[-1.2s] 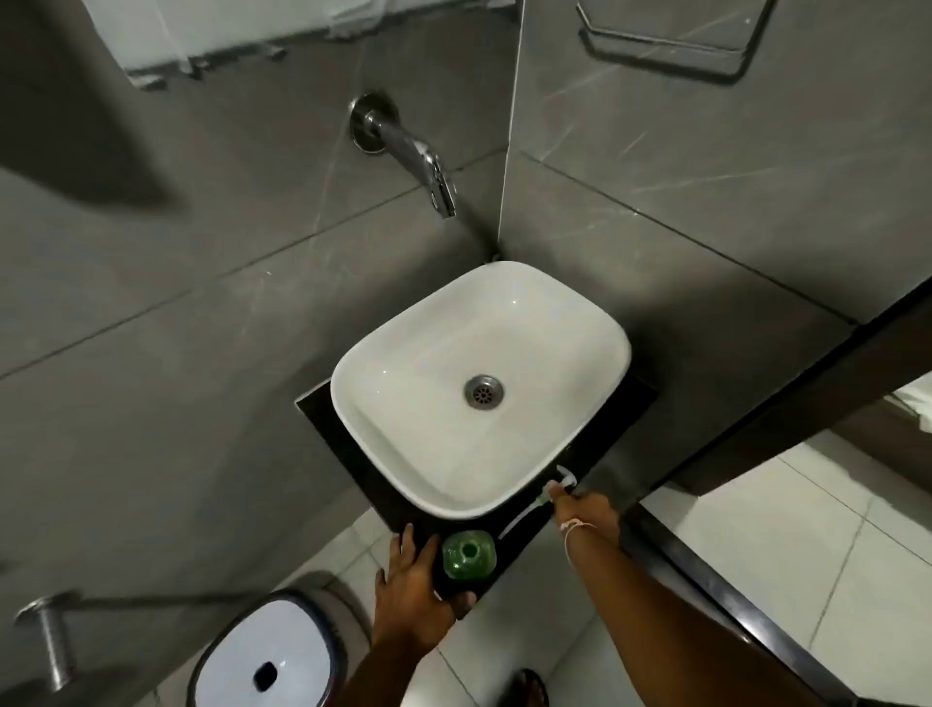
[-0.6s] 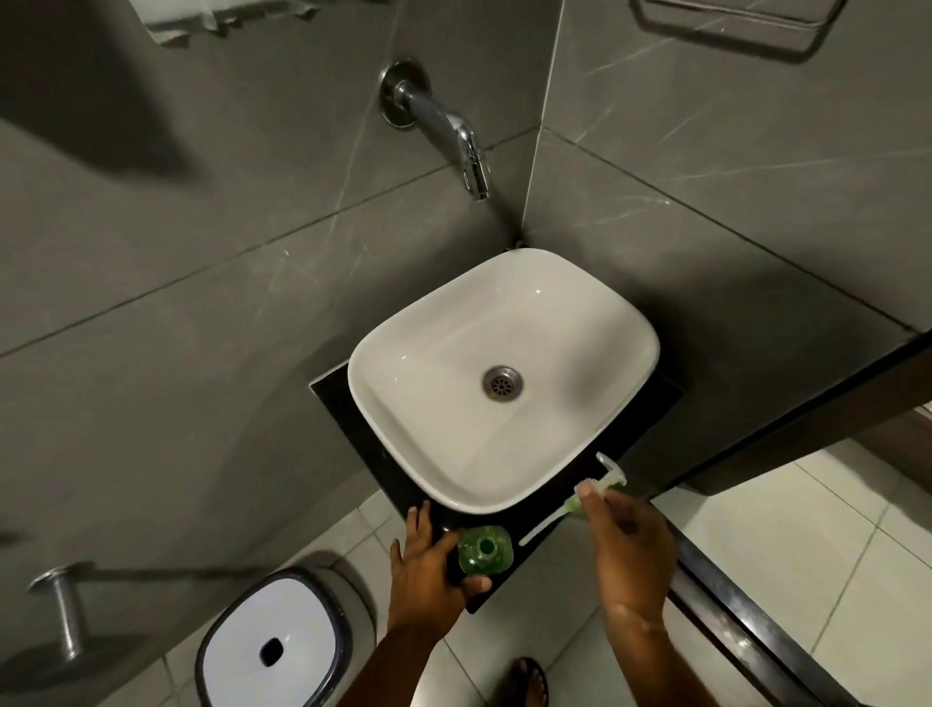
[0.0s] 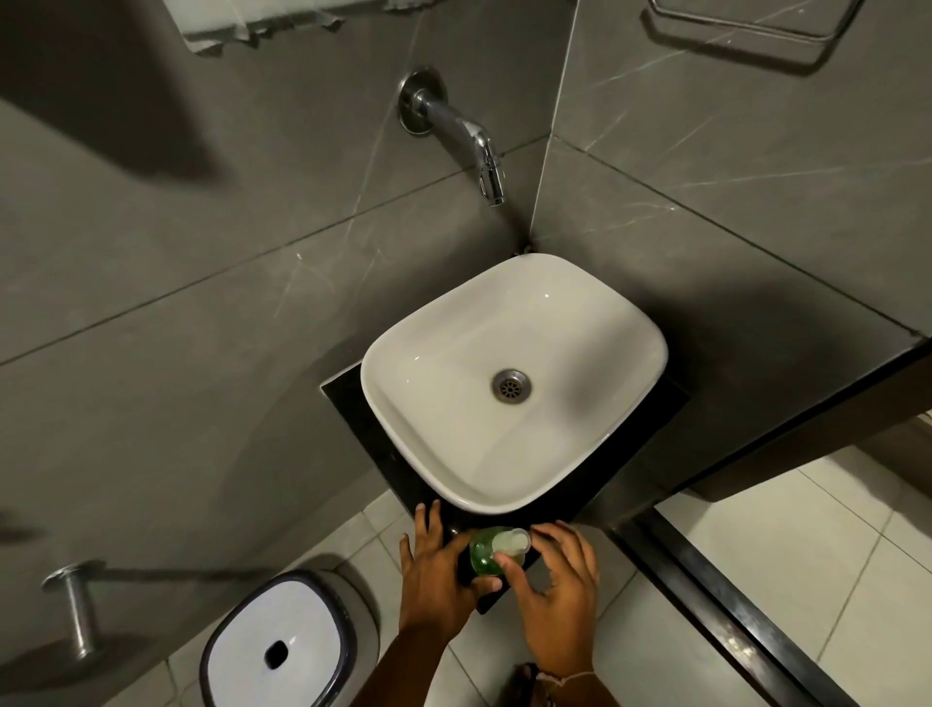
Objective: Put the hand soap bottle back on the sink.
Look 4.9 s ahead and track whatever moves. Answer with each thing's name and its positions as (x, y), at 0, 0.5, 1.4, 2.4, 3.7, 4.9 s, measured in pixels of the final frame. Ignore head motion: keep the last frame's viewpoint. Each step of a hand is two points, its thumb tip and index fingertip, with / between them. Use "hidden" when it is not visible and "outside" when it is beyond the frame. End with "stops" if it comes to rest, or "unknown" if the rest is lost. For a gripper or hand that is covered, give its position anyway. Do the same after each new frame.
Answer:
right hand: (498, 555)/(519, 531) (481, 558)/(505, 540) (477, 556)/(496, 541) (469, 558)/(495, 528) (480, 555)/(495, 530) (494, 568)/(501, 533)

